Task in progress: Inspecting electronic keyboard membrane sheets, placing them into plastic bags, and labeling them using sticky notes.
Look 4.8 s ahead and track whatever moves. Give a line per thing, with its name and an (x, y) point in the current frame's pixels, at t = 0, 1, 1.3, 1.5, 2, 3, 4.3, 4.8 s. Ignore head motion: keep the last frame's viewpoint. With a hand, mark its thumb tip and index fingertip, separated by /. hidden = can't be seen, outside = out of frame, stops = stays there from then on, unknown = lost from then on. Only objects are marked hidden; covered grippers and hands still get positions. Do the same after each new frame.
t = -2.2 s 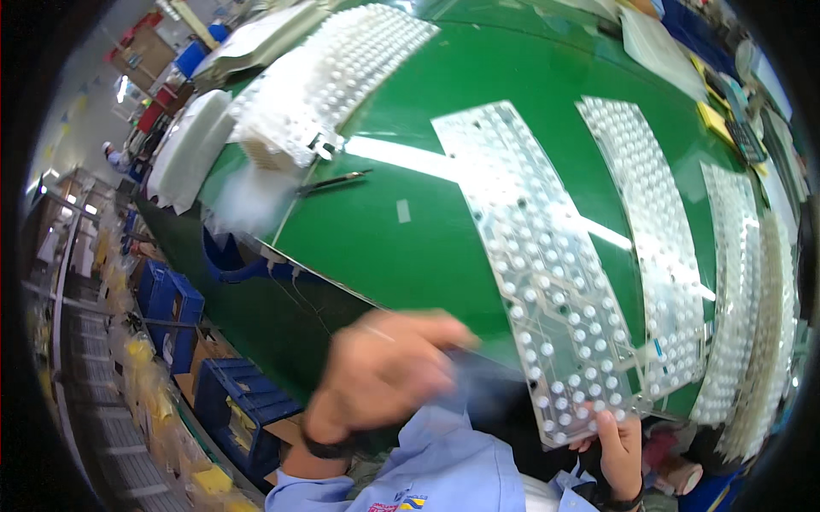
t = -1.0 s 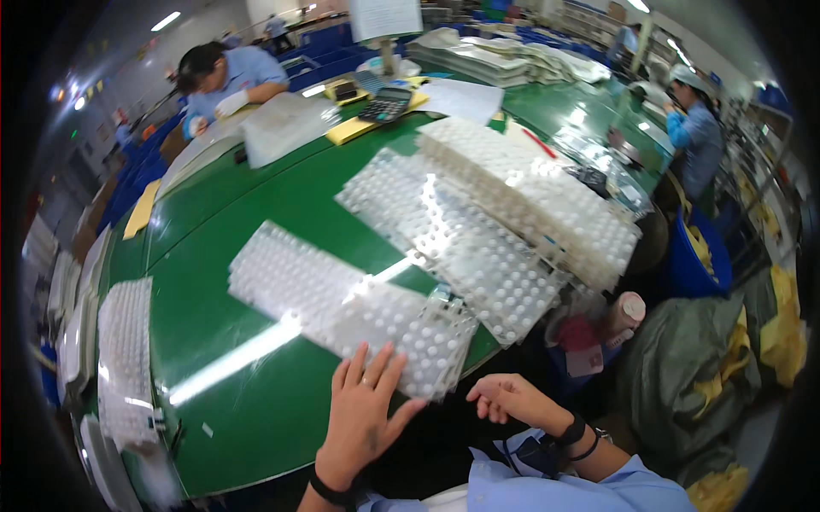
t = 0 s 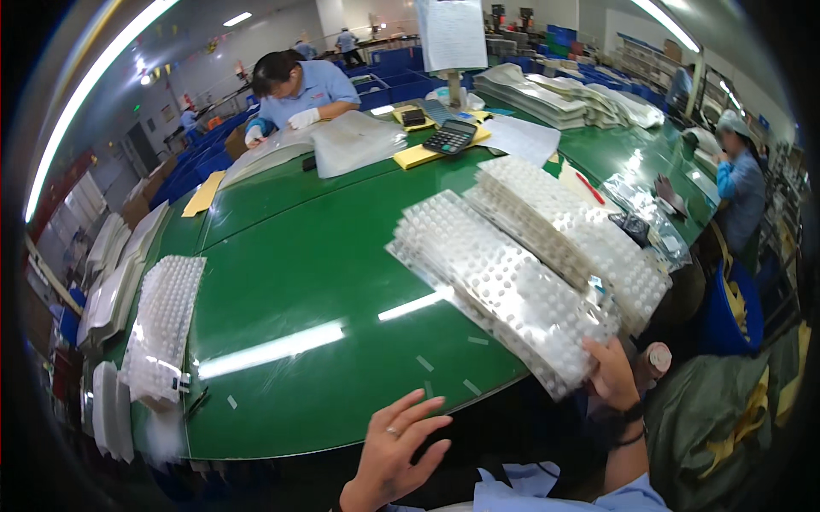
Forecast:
stack of keyboard membrane sheets: (506, 282) (459, 427) (434, 430) (413, 397) (376, 353) (376, 342) (442, 382) (589, 217)
second stack of keyboard membrane sheets: (497, 294) (457, 436) (441, 431) (426, 396) (381, 352) (378, 343) (435, 387) (573, 240)
left hand: (442, 445)/(445, 423) (316, 455)/(360, 429) (242, 452)/(293, 425) (301, 442)/(282, 406) (277, 418)/(254, 383) (258, 416)/(228, 392) (235, 385)/(243, 374) (325, 335)/(331, 289)
right hand: (585, 336)/(580, 325) (598, 427)/(585, 400) (598, 422)/(578, 385) (581, 385)/(566, 357) (518, 328)/(521, 275) (500, 327)/(504, 283) (539, 376)/(520, 344) (657, 281)/(659, 257)

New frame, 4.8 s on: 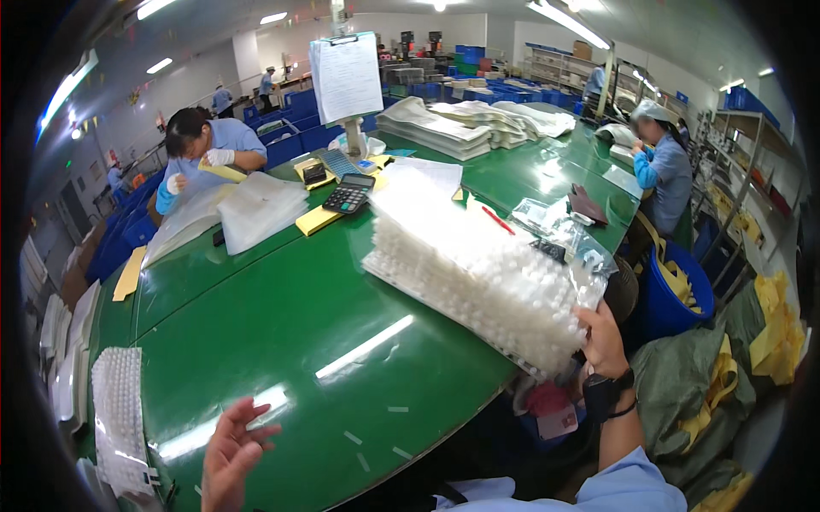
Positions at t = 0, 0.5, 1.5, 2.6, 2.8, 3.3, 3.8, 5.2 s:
stack of keyboard membrane sheets: (484, 279) (478, 251) stops
bunch of clear plastic films: outside outside outside outside outside outside (159, 508) (519, 410)
left hand: (247, 446)/(244, 398) outside/(234, 504) unknown

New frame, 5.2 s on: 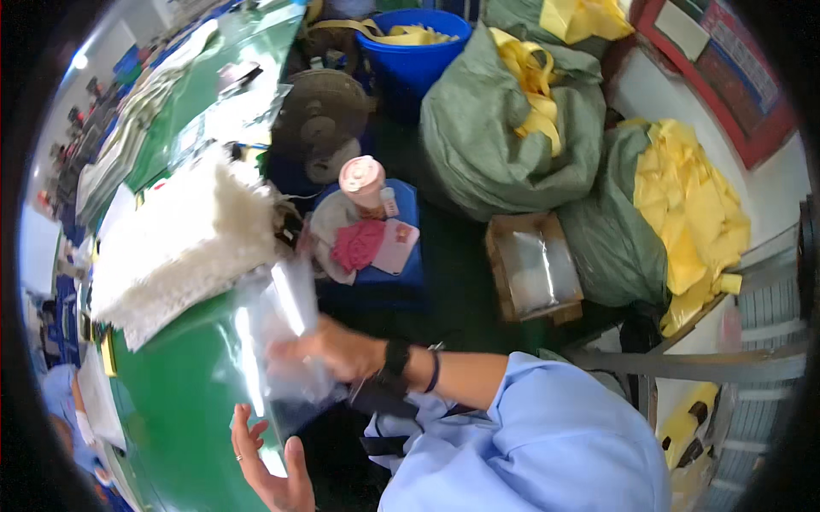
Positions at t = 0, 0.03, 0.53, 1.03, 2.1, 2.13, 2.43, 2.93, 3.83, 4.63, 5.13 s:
bunch of clear plastic films: (275, 335) (305, 309) (555, 270) (531, 270) stops
left hand: (288, 435)/(248, 414) (292, 431)/(252, 407) (297, 460)/(273, 436) outside outside outside outside outside outside outside outside
right hand: (284, 360)/(272, 350) (303, 343)/(291, 339) (546, 263)/(535, 269) (473, 263)/(469, 253) (296, 502)/outside (296, 502)/outside (300, 508)/outside (303, 510)/outside (307, 505)/outside outside outside

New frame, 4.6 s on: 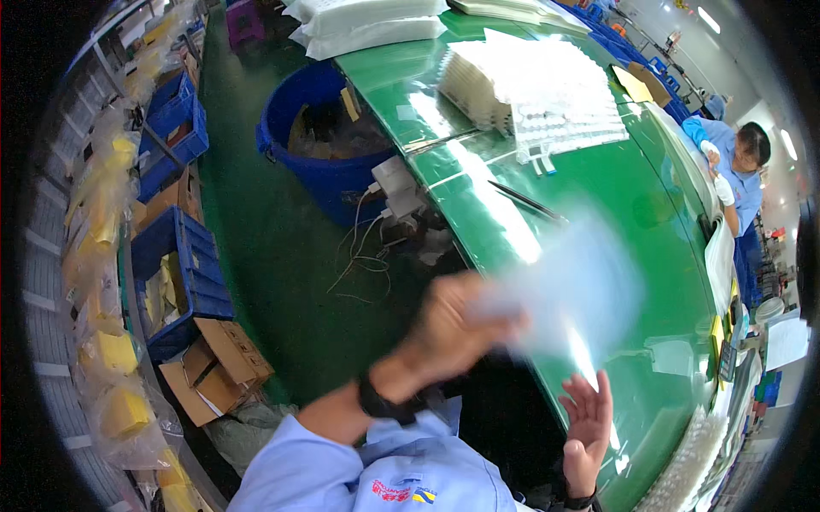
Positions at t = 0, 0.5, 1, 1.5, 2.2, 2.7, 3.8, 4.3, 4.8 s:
stack of clear plastic films: (570, 294) (578, 388) (589, 399) (590, 401) (565, 394) outside outside hidden hidden
left hand: (520, 325)/(520, 312) (426, 298)/(429, 301) (397, 237)/(393, 235) (398, 244)/(393, 246) (434, 362)/(438, 351) (478, 367)/(484, 357) (459, 297)/(466, 293) (448, 407)/(447, 395) (495, 379)/(502, 364)
right hand: (573, 436)/(606, 370) (545, 397)/(569, 359) (547, 412)/(568, 376) (542, 420)/(570, 378) (527, 400)/(540, 363) outside outside outside/(548, 510) unknown

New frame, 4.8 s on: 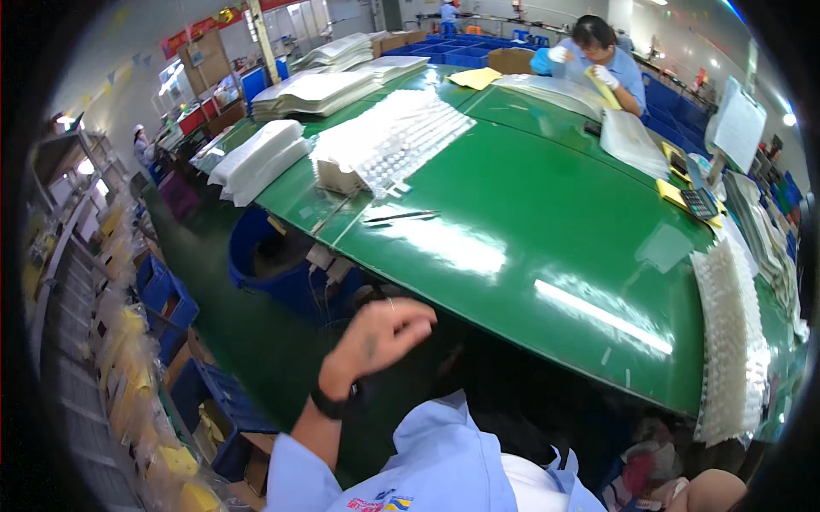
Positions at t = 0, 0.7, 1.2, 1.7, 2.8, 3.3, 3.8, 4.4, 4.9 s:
left hand: (422, 330)/(426, 320) (312, 226)/(303, 223) (333, 214)/(313, 212) (359, 491)/(357, 491) (314, 496)/(319, 503) (302, 494)/(287, 499) (298, 481)/(301, 487) (305, 497)/(289, 500) (301, 503)/(288, 501)

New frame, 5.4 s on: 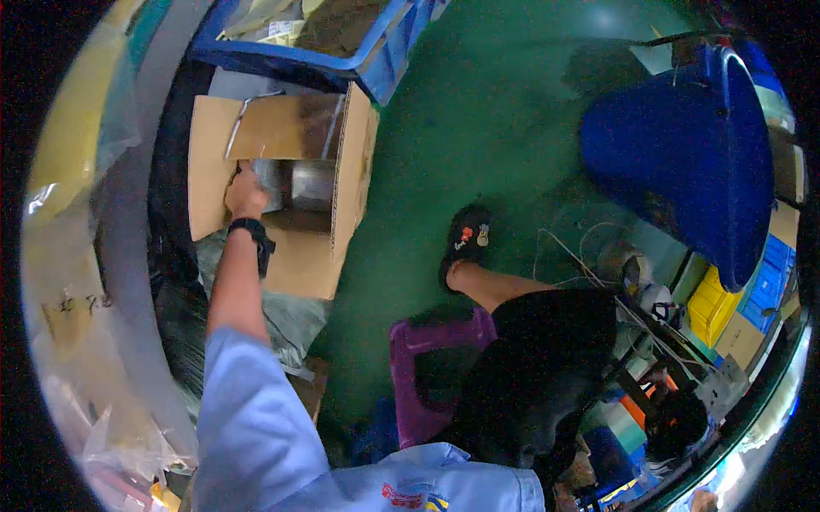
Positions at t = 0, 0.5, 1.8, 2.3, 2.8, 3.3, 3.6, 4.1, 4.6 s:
brown cardboard box with flaps: (288, 182) (288, 182) (376, 184) (257, 159) (229, 176) hidden hidden hidden hidden
labeled zip bag of films: (265, 183) (263, 222) (586, 462) (583, 467) (579, 497) outside outside stops
left hand: (256, 189)/(247, 162) (259, 216)/(238, 183) (407, 253)/(403, 198) (173, 205)/(167, 203) (432, 316)/(437, 299) outside outside outside outside
right hand: (620, 500)/(662, 506) (621, 505)/(667, 507) (597, 487)/(622, 457) (593, 489)/(611, 467) outside/(605, 498) outside outside outside outside

